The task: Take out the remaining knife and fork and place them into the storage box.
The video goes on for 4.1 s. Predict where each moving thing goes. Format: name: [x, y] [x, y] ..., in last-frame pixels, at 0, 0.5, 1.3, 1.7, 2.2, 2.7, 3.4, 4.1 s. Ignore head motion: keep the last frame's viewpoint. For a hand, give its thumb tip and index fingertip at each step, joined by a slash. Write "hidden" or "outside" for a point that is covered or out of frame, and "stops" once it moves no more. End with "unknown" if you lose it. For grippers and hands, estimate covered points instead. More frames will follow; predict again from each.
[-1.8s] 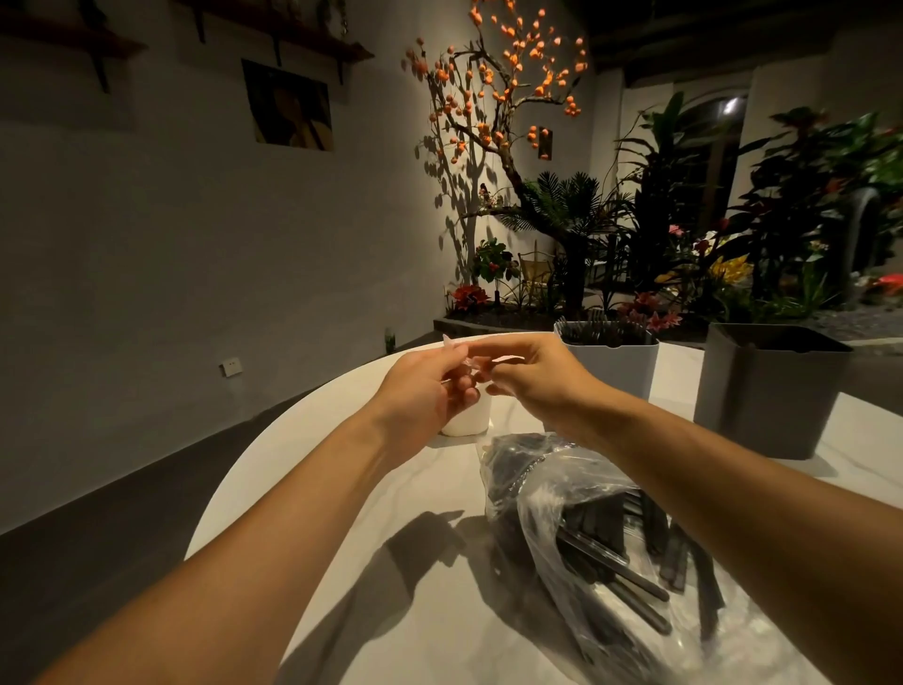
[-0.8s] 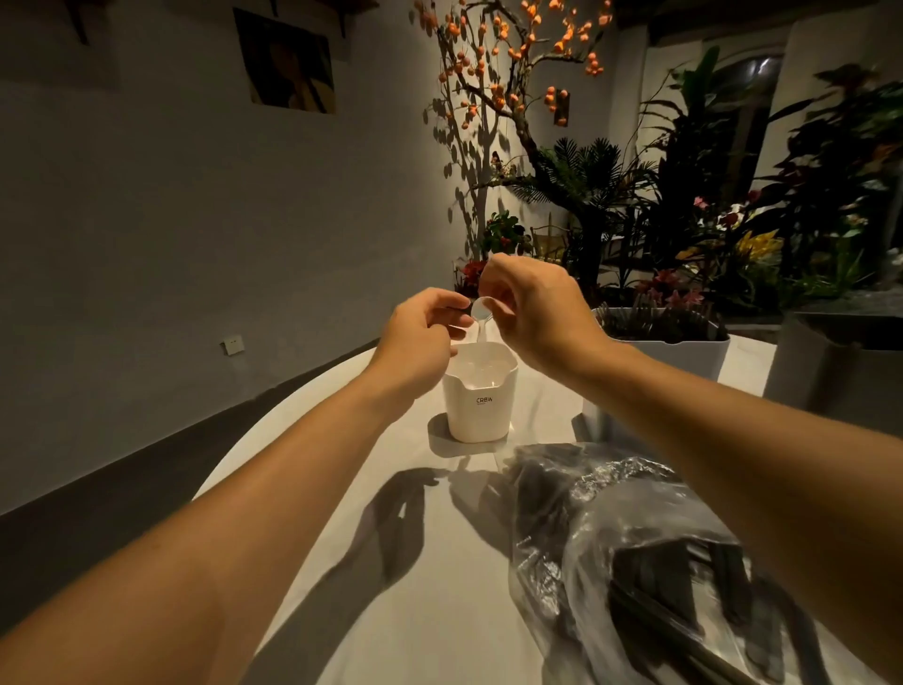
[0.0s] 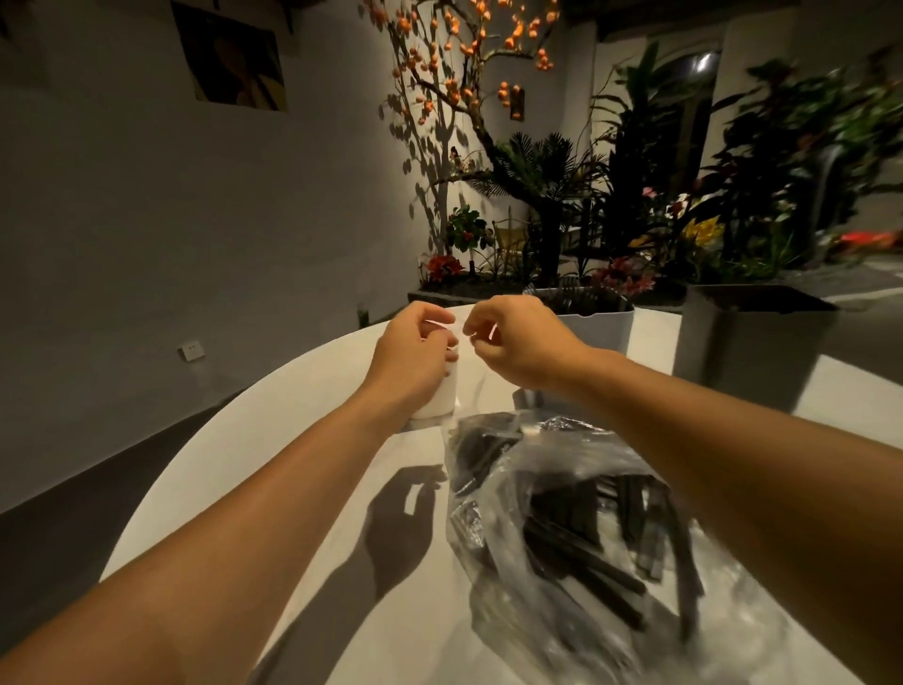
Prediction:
bunch of black plastic forks: hidden hidden hidden hidden [592, 471] [560, 446] [593, 469] [589, 377]
left hand: [435, 328]/[452, 316] [570, 438]/[591, 472] [554, 513]/[594, 492] [580, 529]/[598, 493] [614, 494]/[607, 480] [563, 460]/[588, 513] [623, 469]/[614, 486] [615, 357]/[629, 397]
right hand: [474, 336]/[462, 332] [592, 458]/[616, 499] [631, 580]/[596, 522] [634, 563]/[608, 524] [652, 496]/[635, 478] [648, 491]/[638, 477] [643, 445]/[632, 432] [627, 324]/[618, 264]

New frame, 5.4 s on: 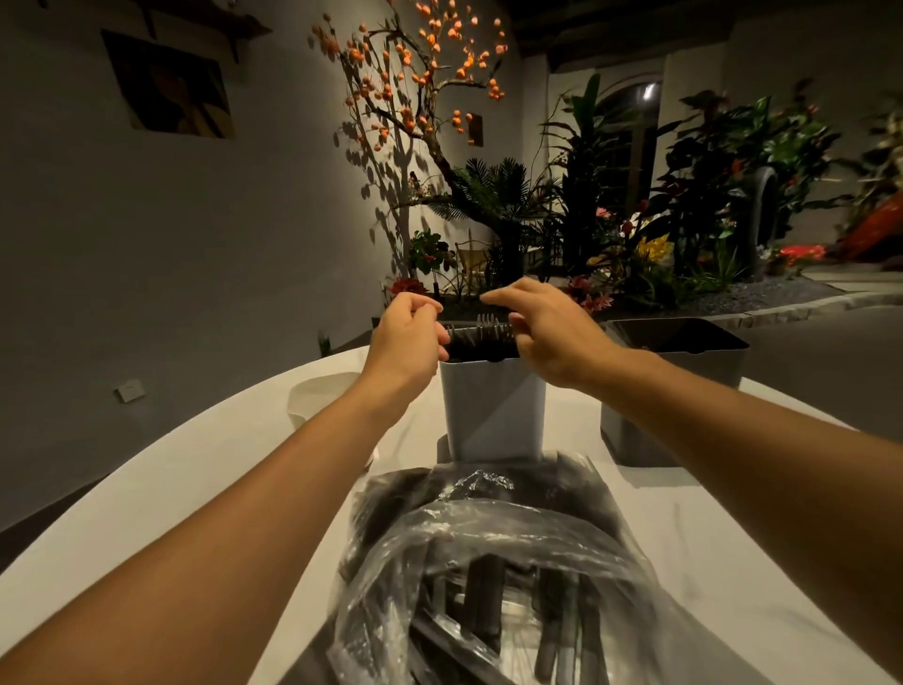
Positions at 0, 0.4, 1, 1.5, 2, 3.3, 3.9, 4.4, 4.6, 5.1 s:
bunch of black plastic forks: hidden hidden hidden hidden hidden [462, 607] [444, 551] [500, 556] [505, 531] [503, 475]
left hand: [422, 310]/[443, 310] [445, 393]/[462, 408] [471, 573]/[497, 590] [426, 557]/[455, 574] [417, 568]/[450, 580] [478, 593]/[490, 558] [394, 500]/[436, 534] [503, 560]/[493, 523] [506, 534]/[514, 585] [517, 467]/[544, 508]
right hand: [515, 325]/[484, 293] [496, 441]/[493, 449] [550, 626]/[503, 592] [498, 650]/[444, 588] [497, 639]/[445, 600] [456, 664]/[434, 599] [509, 580]/[478, 581] [519, 579]/[500, 546] [530, 540]/[531, 502] [539, 439]/[514, 408]

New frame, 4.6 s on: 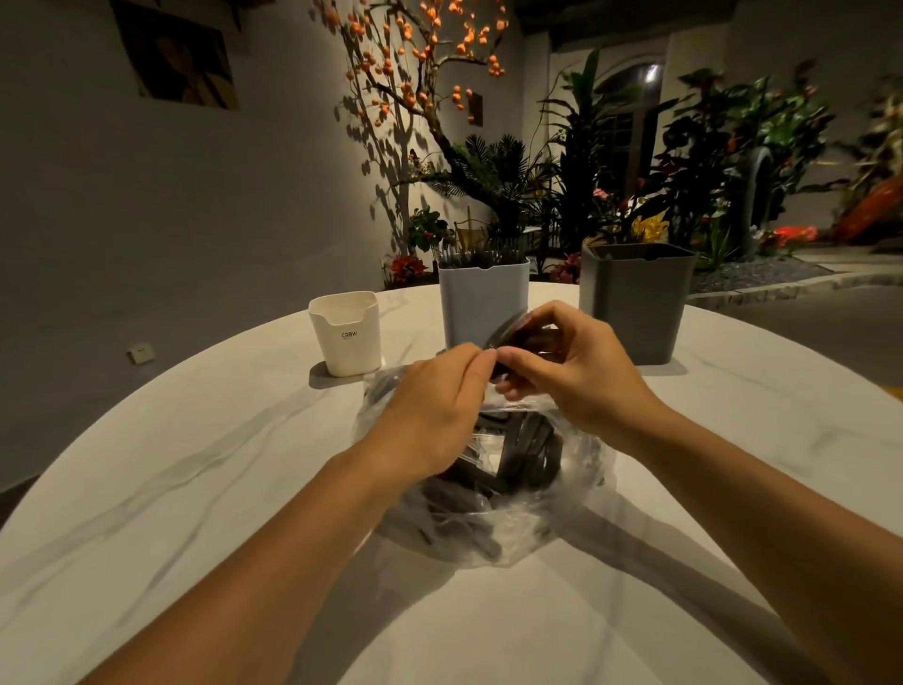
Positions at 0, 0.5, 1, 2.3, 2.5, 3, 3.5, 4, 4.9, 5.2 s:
bunch of black plastic forks: [487, 360] [486, 322] [502, 259] [474, 242] hidden hidden hidden hidden hidden hidden
left hand: [487, 352]/[492, 390] [496, 308]/[515, 336] [492, 227]/[511, 247] [428, 207]/[447, 237] [455, 259]/[467, 285] [462, 385]/[471, 420] [463, 400]/[471, 436] [461, 407]/[475, 425] [426, 349]/[461, 375] [420, 345]/[457, 364]
right hand: [504, 356]/[506, 336] [513, 290]/[495, 268] [525, 210]/[497, 160] [506, 246]/[484, 248] [489, 290]/[478, 299] [520, 469]/[481, 461] [506, 467]/[483, 447] [500, 478]/[470, 431] [498, 403]/[483, 392] [492, 412]/[474, 408]

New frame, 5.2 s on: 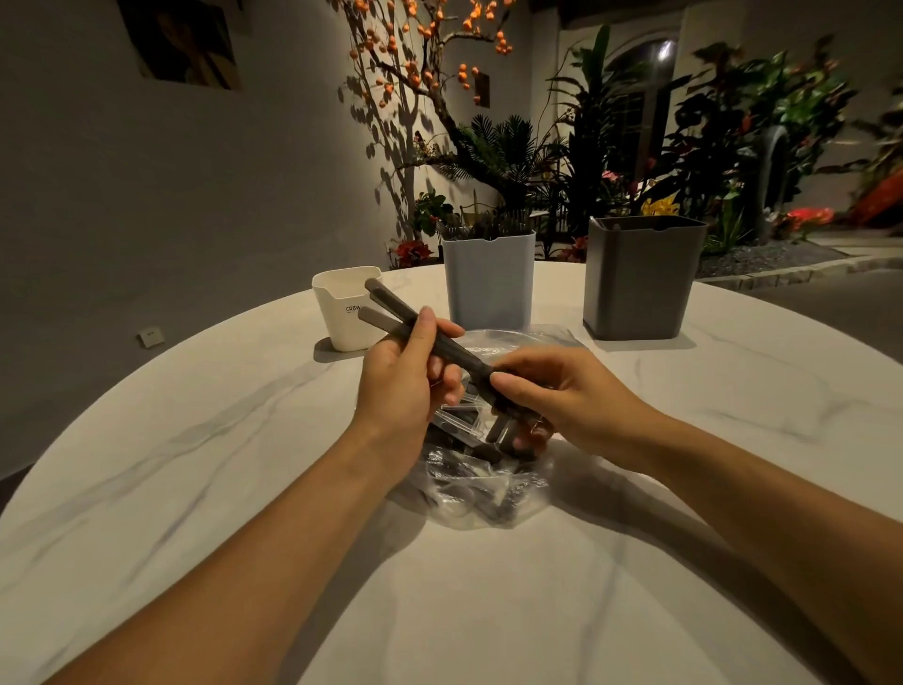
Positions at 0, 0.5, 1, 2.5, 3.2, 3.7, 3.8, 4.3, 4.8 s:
bunch of black plastic forks: [454, 353] [476, 347] [486, 341] [484, 151] [486, 217] hidden hidden hidden hidden
left hand: [423, 311]/[460, 330] [496, 345]/[488, 336] [490, 325]/[500, 363] [497, 132]/[506, 129] [410, 190]/[434, 183] [470, 277]/[472, 321] [481, 321]/[481, 362] [474, 379]/[477, 398] [474, 390]/[479, 405]
right hand: [496, 377]/[478, 375] [514, 358]/[495, 348] [520, 307]/[509, 297] [495, 113]/[488, 63] [510, 197]/[485, 186] [500, 355]/[495, 360] [522, 402]/[503, 408] [507, 430]/[476, 413] [500, 435]/[473, 411]

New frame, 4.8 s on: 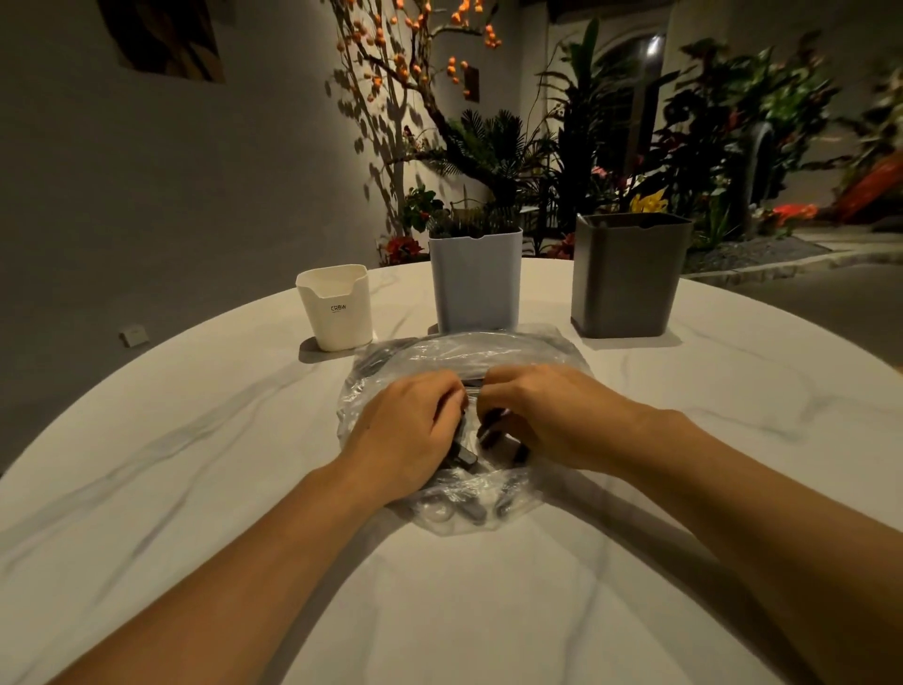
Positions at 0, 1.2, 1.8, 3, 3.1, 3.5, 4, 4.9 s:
bunch of black plastic forks: hidden [440, 382] [434, 350] [477, 372] [472, 375] [466, 379] [481, 317] [476, 126]
left hand: [460, 391]/[465, 406] [465, 378]/[463, 346] [419, 326]/[446, 340] [473, 362]/[472, 406] [469, 360]/[477, 403] [471, 358]/[491, 390] [489, 298]/[505, 316] [483, 116]/[499, 126]
right hand: [486, 436]/[459, 412] [441, 394]/[431, 351] [492, 344]/[473, 362] [499, 354]/[489, 333] [501, 353]/[484, 330] [501, 347]/[487, 313] [502, 263]/[494, 201] [488, 59]/[480, 21]

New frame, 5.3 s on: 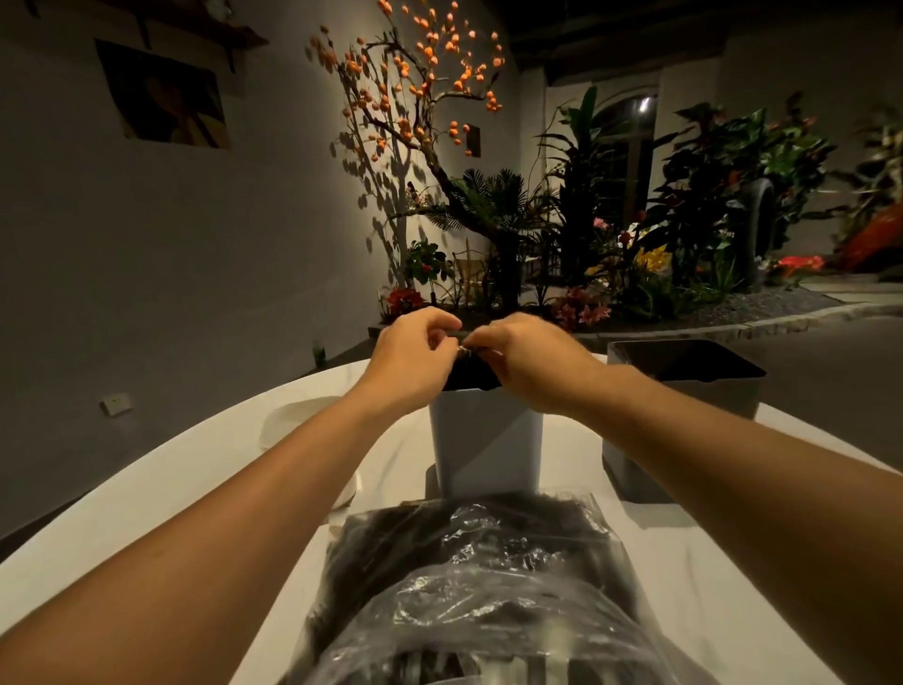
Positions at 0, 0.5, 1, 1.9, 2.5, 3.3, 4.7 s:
bunch of black plastic forks: hidden hidden hidden hidden outside outside [478, 479]
left hand: [452, 335]/[459, 319] [453, 371]/[465, 388] [401, 598]/[437, 583] [399, 668]/[433, 664] outside/[410, 684] [427, 645]/[433, 641] [489, 472]/[505, 464]
right hand: [480, 359]/[461, 336] [470, 415]/[477, 420] outside/[394, 666] outside outside outside [507, 430]/[471, 351]

